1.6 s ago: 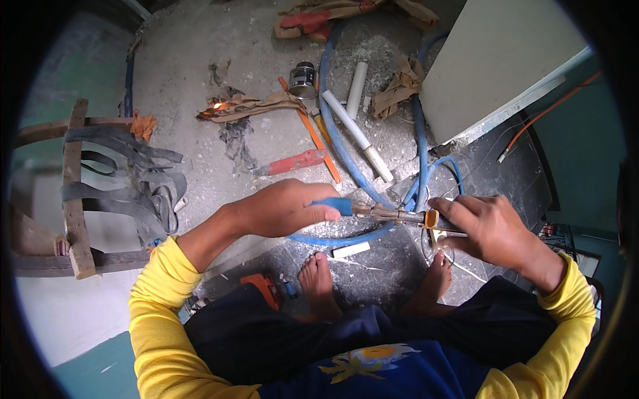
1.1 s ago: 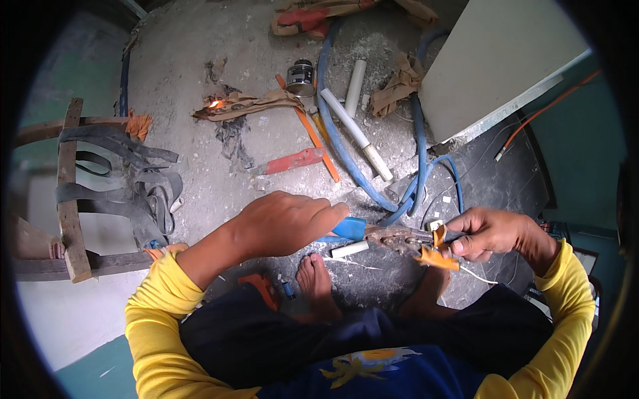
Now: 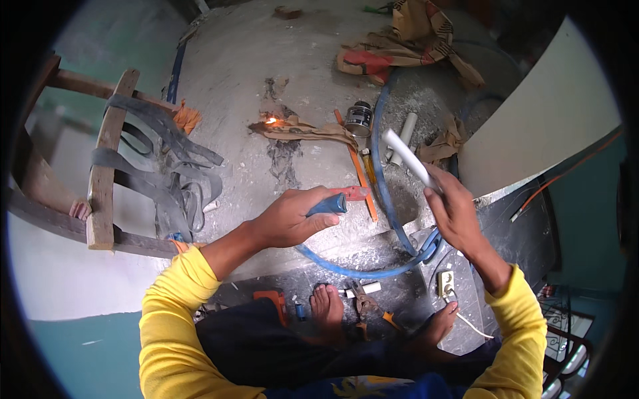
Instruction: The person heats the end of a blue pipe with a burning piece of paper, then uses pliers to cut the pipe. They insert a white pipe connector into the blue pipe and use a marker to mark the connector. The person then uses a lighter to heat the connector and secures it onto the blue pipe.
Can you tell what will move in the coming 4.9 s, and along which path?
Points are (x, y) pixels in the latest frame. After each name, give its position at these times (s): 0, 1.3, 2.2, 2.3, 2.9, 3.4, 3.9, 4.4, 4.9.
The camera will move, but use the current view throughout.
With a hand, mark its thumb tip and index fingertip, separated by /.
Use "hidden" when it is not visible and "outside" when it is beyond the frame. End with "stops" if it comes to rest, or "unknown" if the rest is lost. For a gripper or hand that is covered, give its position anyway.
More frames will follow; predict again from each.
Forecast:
long blue flexible pipe: (359, 274) (359, 269) (375, 272) (374, 272) (371, 272) (381, 270) (376, 274) (374, 280) (370, 277)
long white pipe piece: (408, 158) (413, 215) (442, 221) (444, 224) (452, 210) (460, 226) (463, 216) (464, 209) (459, 216)
short white pipe connector: hidden (504, 208) (538, 221) hidden hidden hidden hidden (556, 214) (557, 210)
left hand: (337, 223)/(333, 207) (363, 239)/(363, 213) (389, 239)/(398, 214) (392, 238)/(402, 211) (400, 223)/(410, 208) (405, 238)/(416, 213) (406, 228)/(418, 199) (407, 225)/(414, 210) (415, 244)/(404, 225)
right hand: (420, 197)/(422, 166) (455, 223)/(428, 201) (469, 238)/(464, 210) (471, 237)/(467, 213) (482, 230)/(480, 202) (480, 244)/(480, 217) (479, 239)/(482, 212) (483, 225)/(490, 201) (482, 226)/(484, 201)

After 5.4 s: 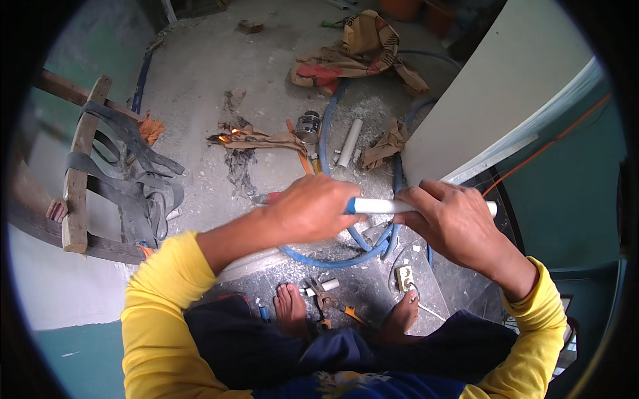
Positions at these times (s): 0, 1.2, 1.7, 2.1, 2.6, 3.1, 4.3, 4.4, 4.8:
long blue flexible pipe: (329, 264) (330, 266) (328, 274) (330, 277) (329, 270) (347, 262) (342, 262) (346, 279) (335, 281)
long white pipe piece: (393, 206) (404, 200) (407, 198) (411, 203) (407, 208) (420, 185) outside outside outside
short white pipe connector: (479, 208) hidden (490, 189) (486, 196) (482, 204) (499, 191) outside outside hidden
left hand: (352, 220)/(343, 209) (352, 212)/(355, 187) (352, 214)/(359, 198) (369, 218)/(373, 199) (366, 224)/(361, 214) (353, 203)/(344, 184) (342, 345)/(364, 350) (336, 354)/(355, 355) (322, 371)/(352, 369)
right hand: (405, 221)/(410, 201) (416, 213)/(427, 199) (423, 210)/(430, 195) (428, 214)/(431, 198) (416, 220)/(426, 202) (433, 199)/(441, 184) outside outside outside

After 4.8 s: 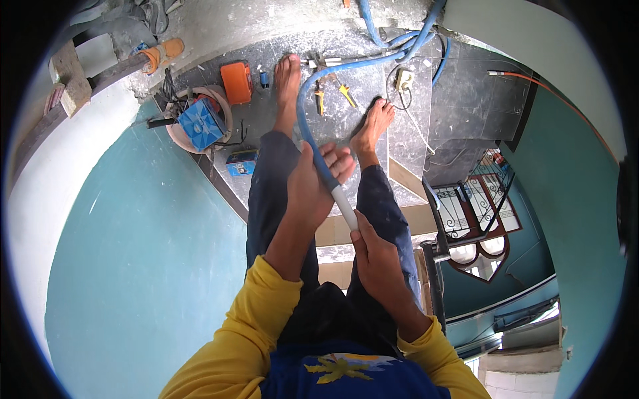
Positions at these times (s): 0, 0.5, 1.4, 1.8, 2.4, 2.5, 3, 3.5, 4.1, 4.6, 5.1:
long blue flexible pipe: (339, 67) (340, 64) (345, 57) (343, 60) (344, 64) (344, 59) (348, 58) (336, 68) (333, 64) (345, 64) (355, 64)
long white pipe piece: (346, 209) (347, 205) (354, 205) (355, 210) (360, 194) (359, 196) (362, 203) (323, 207) (328, 231) (337, 227) (333, 223)
short white pipe connector: hidden hidden hidden (381, 266) (382, 261) (382, 260) (383, 256) (334, 270) (330, 300) (327, 297) (326, 292)
left hand: (308, 143)/(332, 147) (322, 160)/(337, 166) (323, 135)/(340, 153) (312, 128)/(330, 133) (316, 136)/(337, 147) (320, 134)/(341, 148) (333, 163)/(355, 162) (316, 202)/(344, 212) (318, 225)/(331, 256) (330, 226)/(342, 254) (335, 227)/(342, 244)
right hand: (355, 234)/(359, 211) (354, 231)/(358, 206) (359, 218)/(359, 208) (362, 212)/(347, 219) (364, 208)/(370, 198) (361, 209)/(368, 198) (369, 201)/(355, 211) (344, 152)/(331, 160) (319, 141)/(303, 150) (336, 147)/(322, 156) (325, 154)/(323, 162)

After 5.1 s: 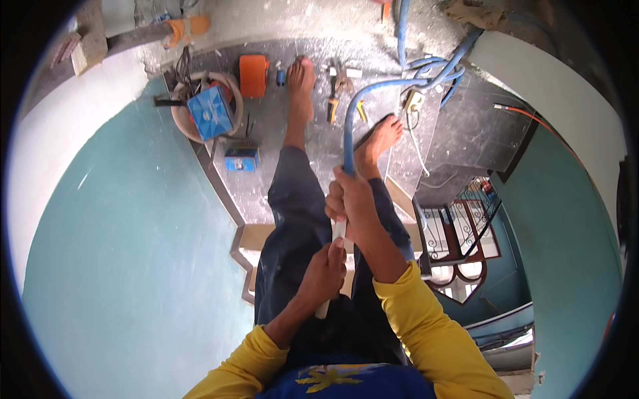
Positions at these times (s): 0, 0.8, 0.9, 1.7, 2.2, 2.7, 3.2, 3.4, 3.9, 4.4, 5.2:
long blue flexible pipe: (384, 83) (379, 73) (379, 71) (357, 64) (345, 66) (332, 66) (316, 68) (300, 65) (343, 79) (315, 112) (329, 115)
long white pipe piece: (337, 236) (357, 204) (355, 200) (321, 167) (316, 149) (305, 147) (279, 101) (258, 107) (218, 110) (228, 113) (223, 61)
short white pipe connector: (323, 304) (367, 243) (364, 240) (329, 210) (330, 188) (322, 187) (363, 158) (354, 109) (264, 84) (275, 89) (297, 81)
left hand: (340, 241)/(343, 258) (366, 177)/(364, 186) (368, 174)/(364, 187) (335, 132)/(334, 149) (321, 106)/(329, 124) (310, 104)/(308, 125) (267, 75)/(278, 79) (254, 86)/(269, 81) (214, 120)/(212, 109) (218, 126)/(217, 115) (206, 106)/(206, 98)
right hand: (339, 166)/(335, 175) (351, 246)/(351, 245) (348, 245)/(348, 244) (314, 217)/(309, 213) (311, 192)/(309, 184) (307, 189)/(313, 183) (357, 152)/(356, 145) (344, 112)/(346, 105) (254, 93)/(252, 85) (258, 107)/(260, 102) (273, 89)/(273, 84)

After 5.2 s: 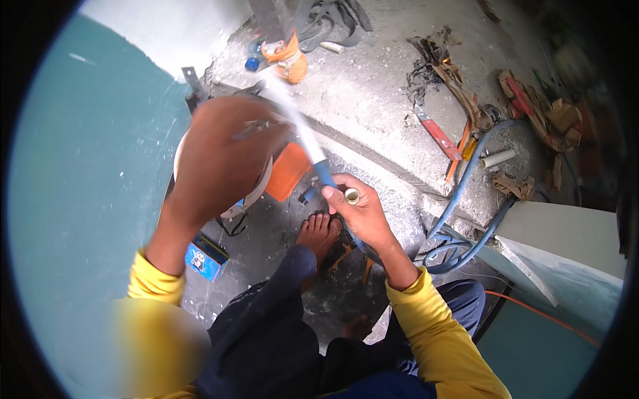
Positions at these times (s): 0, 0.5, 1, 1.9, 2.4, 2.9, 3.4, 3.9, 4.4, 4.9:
long blue flexible pipe: (369, 254) (356, 251) (369, 253) (404, 258) (399, 262) (417, 251) (409, 261) (378, 261) (374, 256) (370, 252)
long white pipe piece: (297, 120) (312, 113) (326, 137) (433, 185) (422, 209) (431, 214) (423, 219) (339, 140) (331, 128) (339, 136)
short white pipe connector: (352, 198) (340, 196) (395, 175) (490, 173) (468, 203) (431, 153) (391, 111) (356, 79) (340, 70) (361, 82)
orange hacksaw blade: (460, 148) (460, 148) (460, 148) (460, 148) (460, 148) (460, 148) (460, 148) (463, 137) (461, 160) (446, 192)
left hand: (274, 130)/(281, 122) (296, 136)/(312, 130) (320, 135)/(335, 127) (417, 194)/(421, 186) (414, 217)/(412, 208) (434, 229)/(423, 213) (421, 230)/(418, 214) (333, 133)/(352, 132) (324, 125)/(339, 125) (337, 133)/(350, 136)
right hand: (324, 190)/(320, 187) (315, 193)/(312, 191) (380, 171)/(370, 161) (490, 189)/(483, 166) (468, 209)/(479, 193) (466, 209)/(463, 193) (448, 219)/(444, 200) (450, 163)/(453, 157) (449, 185)/(458, 171) (436, 225)/(433, 212)

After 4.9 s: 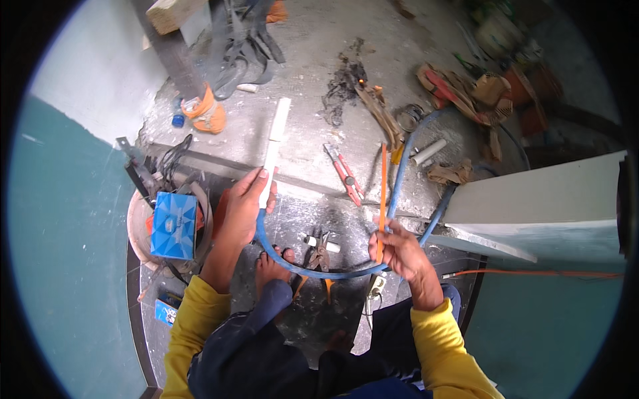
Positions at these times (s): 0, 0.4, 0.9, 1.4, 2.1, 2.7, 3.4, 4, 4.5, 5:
long blue flexible pipe: (321, 275) (324, 279) (325, 283) (326, 284) (326, 286) (322, 286) (321, 290) (329, 286) (331, 289) (336, 290)
long white pipe piece: (269, 175) (278, 176) (299, 182) (301, 184) (302, 187) (301, 198) (293, 200) (302, 209) (307, 208) (296, 205)
short white pipe connector: (281, 119) (298, 124) (326, 137) (331, 139) (329, 139) (333, 148) (319, 147) (336, 161) (339, 165) (323, 159)
orange hacksaw blade: (383, 201) (366, 193) (272, 178) (263, 182) (262, 188) (264, 200) (270, 207) (284, 231) (250, 213) (274, 232)
left hand: (266, 172)/(279, 172) (275, 176)/(288, 176) (295, 186)/(303, 198) (296, 191)/(302, 207) (295, 198)/(304, 205) (298, 217)/(301, 214) (293, 216)/(297, 215) (302, 223)/(294, 222) (304, 227)/(298, 223) (295, 227)/(287, 228)
right hand: (381, 234)/(375, 223) (375, 241)/(368, 229) (323, 205)/(321, 193) (320, 208)/(313, 190) (318, 212)/(311, 192) (328, 228)/(315, 204) (339, 238)/(326, 213) (332, 242)/(325, 226) (320, 233)/(309, 213) (343, 252)/(331, 231)

